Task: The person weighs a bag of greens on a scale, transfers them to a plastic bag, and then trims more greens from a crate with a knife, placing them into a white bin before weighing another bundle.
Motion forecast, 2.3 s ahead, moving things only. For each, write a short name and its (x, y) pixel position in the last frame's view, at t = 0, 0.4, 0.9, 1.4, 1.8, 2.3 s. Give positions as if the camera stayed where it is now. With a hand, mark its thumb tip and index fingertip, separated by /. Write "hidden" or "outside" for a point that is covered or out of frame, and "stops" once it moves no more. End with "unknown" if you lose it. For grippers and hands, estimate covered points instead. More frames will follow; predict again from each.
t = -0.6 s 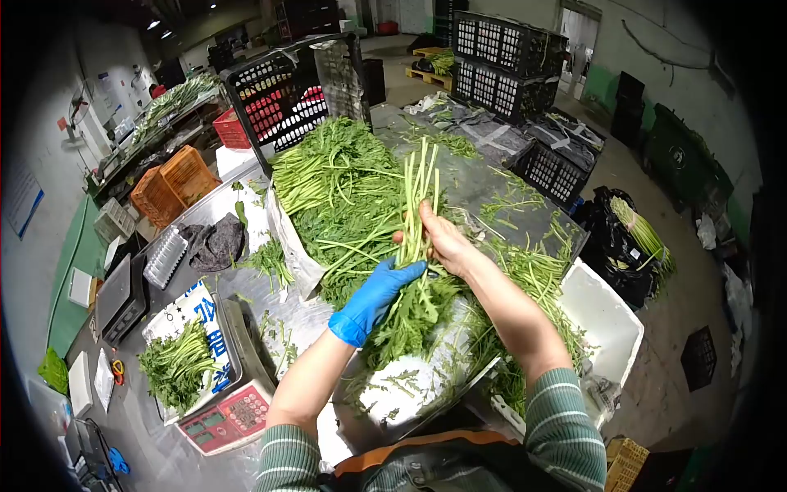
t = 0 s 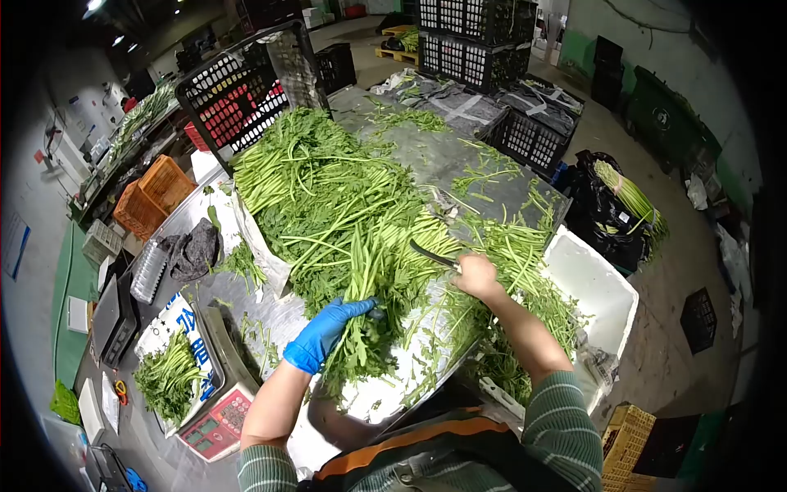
bunch of leafy greens: (360, 307) (429, 265) (485, 257) (417, 261) (320, 331) (153, 384)
knife: (440, 260) (519, 248) (514, 270) (483, 250) hidden hidden
left hand: (372, 302)/(379, 297) (459, 258)/(452, 258) (492, 266)/(488, 265) (443, 244)/(437, 239) (330, 315)/(319, 299) (181, 378)/(148, 343)
right hand: (455, 273)/(461, 257) (508, 270)/(508, 268) (513, 290)/(519, 295) (497, 256)/(509, 246) (385, 276)/(381, 277) (275, 394)/(272, 391)

